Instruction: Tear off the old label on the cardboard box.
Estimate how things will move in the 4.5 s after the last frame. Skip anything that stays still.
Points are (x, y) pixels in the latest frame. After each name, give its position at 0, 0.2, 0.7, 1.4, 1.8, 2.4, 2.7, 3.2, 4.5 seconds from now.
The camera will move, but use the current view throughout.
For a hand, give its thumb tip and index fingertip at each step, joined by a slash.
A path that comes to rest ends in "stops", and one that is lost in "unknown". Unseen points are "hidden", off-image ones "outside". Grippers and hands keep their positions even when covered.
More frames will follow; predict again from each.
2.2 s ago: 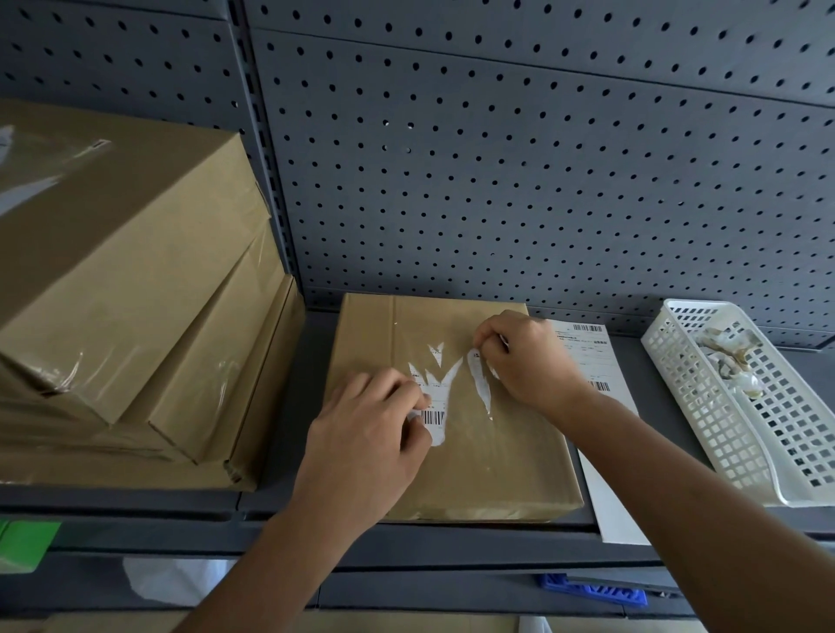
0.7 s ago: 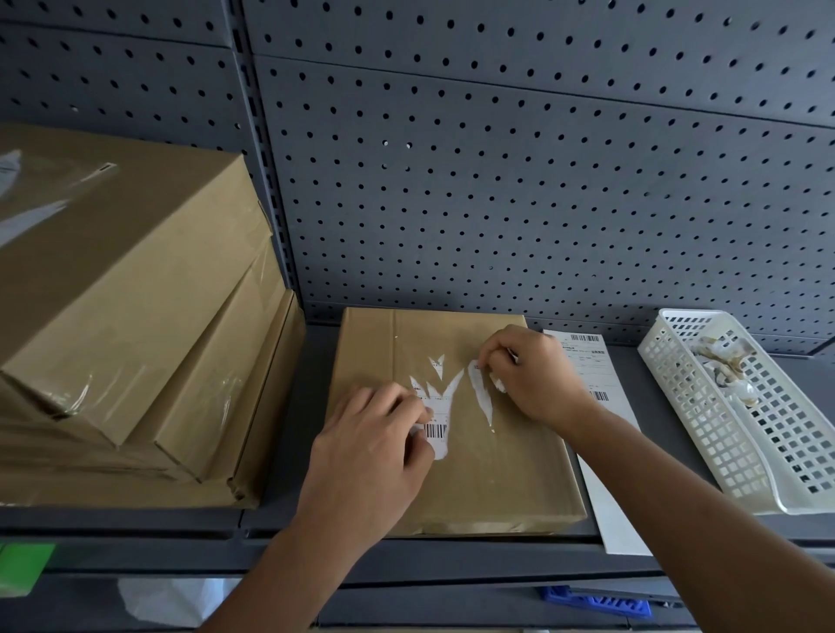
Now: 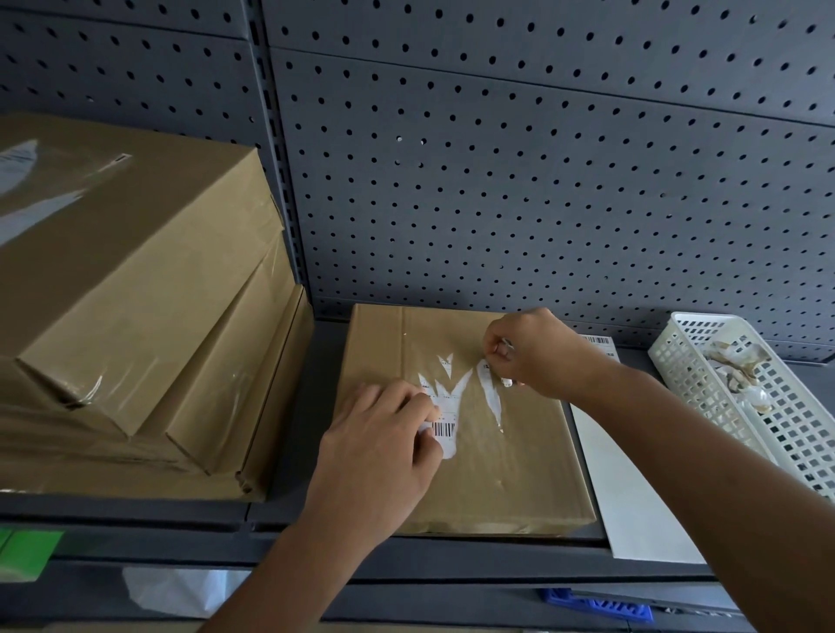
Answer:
crumpled wad of label scraps: (505, 348) (499, 349) (499, 351) (502, 356) (523, 361) stops

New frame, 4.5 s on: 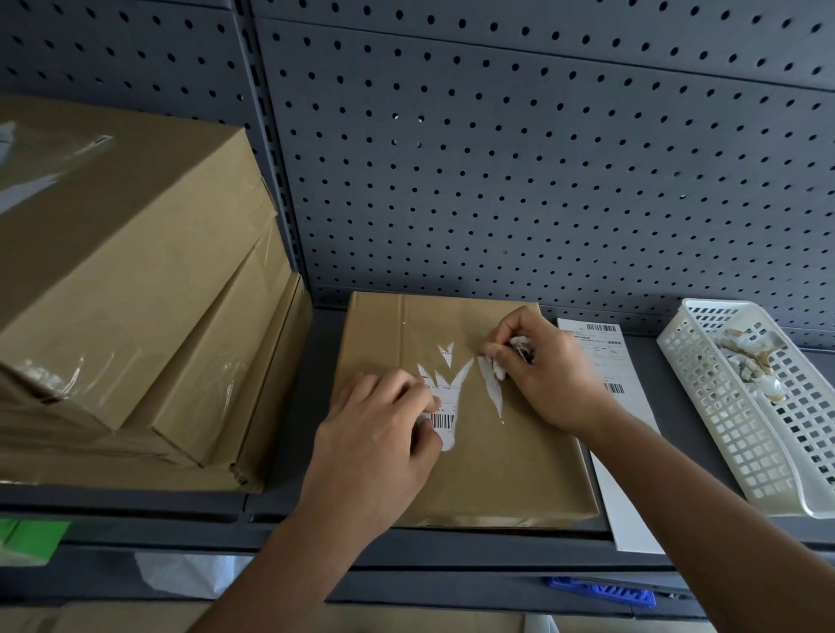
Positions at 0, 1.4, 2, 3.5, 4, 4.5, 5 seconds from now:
crumpled wad of label scraps: (521, 347) (541, 360) (519, 367) (833, 359) (811, 362) (784, 373) (805, 394)
left hand: (429, 417)/(433, 408) (426, 419)/(431, 409) (427, 419)/(431, 411) (509, 424)/(524, 410) (569, 412)/(575, 407) (566, 407)/(576, 406) (560, 408)/(578, 408)
right hand: (492, 346)/(502, 348) (512, 365)/(516, 350) (501, 368)/(498, 362) (793, 342)/(776, 348) (778, 367)/(741, 344) (758, 369)/(737, 363) (767, 374)/(748, 377)

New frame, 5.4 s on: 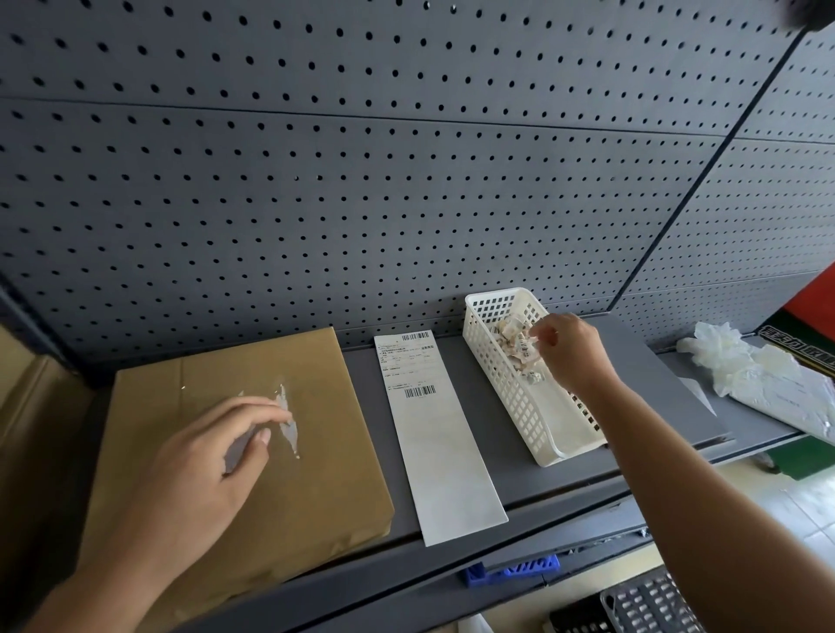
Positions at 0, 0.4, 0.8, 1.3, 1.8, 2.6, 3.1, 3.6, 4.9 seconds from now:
left hand: (267, 437)/(297, 425) (234, 458)/(264, 438) (206, 462)/(231, 444) (197, 468)/(219, 455) (177, 476)/(202, 456) (168, 483)/(188, 464) (163, 486)/(180, 471) (161, 488)/(180, 472) (154, 492)/(178, 478)
right hand: (552, 337)/(532, 337) (541, 361)/(521, 367) (559, 332)/(545, 338) (534, 365)/(533, 372) (539, 370)/(528, 381) (226, 506)/(218, 507) (225, 516)/(210, 517) (218, 514)/(212, 513) (231, 515)/(226, 508)

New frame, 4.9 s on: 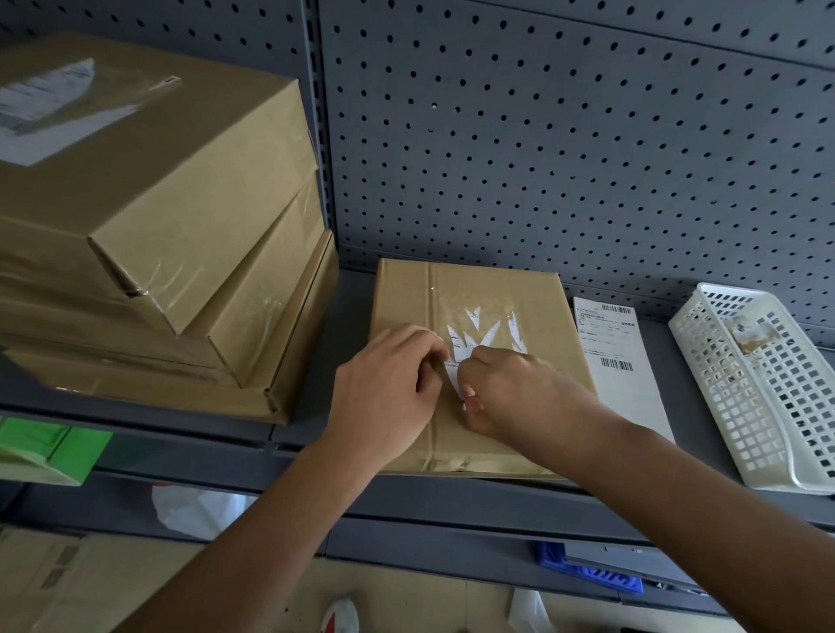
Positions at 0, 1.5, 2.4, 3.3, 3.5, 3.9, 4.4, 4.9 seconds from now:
right hand: (475, 405)/(474, 398) (503, 307)/(500, 314) (518, 297)/(511, 303) (499, 365)/(482, 375) (477, 395)/(477, 397) (464, 396)/(460, 398) (468, 385)/(469, 390) (471, 380)/(470, 385)

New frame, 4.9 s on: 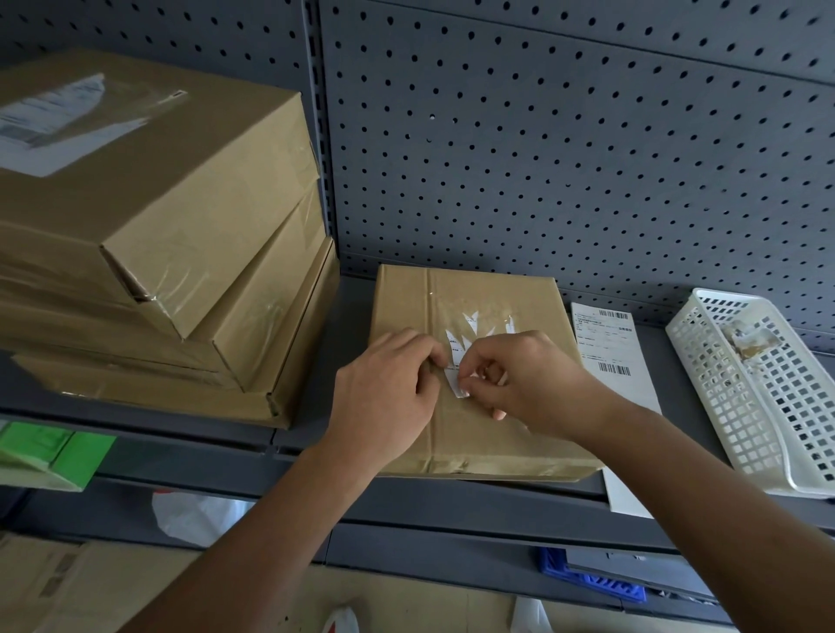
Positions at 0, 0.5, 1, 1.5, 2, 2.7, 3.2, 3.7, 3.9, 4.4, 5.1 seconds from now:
torn white barcode label piece: (457, 368) (454, 355) (455, 363) (455, 359) (458, 352) (463, 348) (459, 345) (470, 328) (482, 298) (522, 280) (532, 364)
left hand: (426, 363)/(443, 365) (424, 363)/(440, 361) (422, 364)/(440, 359) (423, 363)/(440, 352) (423, 366)/(433, 341) (423, 364)/(432, 341) (428, 365)/(434, 340) (426, 366)/(433, 341) (428, 365)/(435, 343) (423, 365)/(442, 342) (466, 369)/(470, 362)
right hand: (467, 382)/(466, 387) (462, 398)/(463, 392) (462, 394)/(461, 381) (465, 374)/(464, 377) (479, 344)/(475, 349) (494, 285)/(488, 285) (467, 349)/(471, 347) (482, 316)/(480, 315) (510, 270)/(506, 273) (540, 275)/(530, 271) (535, 376)/(530, 366)

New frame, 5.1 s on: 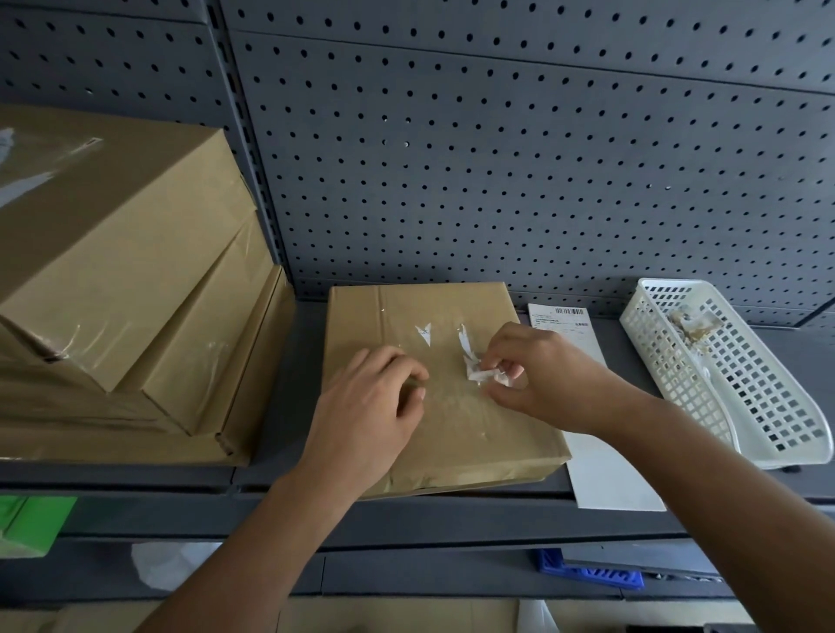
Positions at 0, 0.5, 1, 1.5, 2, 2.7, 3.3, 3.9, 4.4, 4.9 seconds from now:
torn white barcode label piece: (488, 373) (598, 285) (703, 318) (680, 331) (691, 329) stops
left hand: (419, 387)/(423, 379) (415, 393)/(421, 380) (454, 390)/(466, 377) (452, 385)/(468, 376) (460, 381)/(474, 373) (413, 372)/(409, 349) (407, 372)/(404, 353) stops
right hand: (490, 385)/(485, 376) (607, 287)/(609, 289) (742, 328)/(719, 327) (701, 347)/(691, 360) (778, 332)/(744, 335) (447, 338)/(445, 338) (427, 343)/(431, 337) (428, 339)/(432, 336) (430, 338)/(433, 339) (436, 334)/(436, 334)

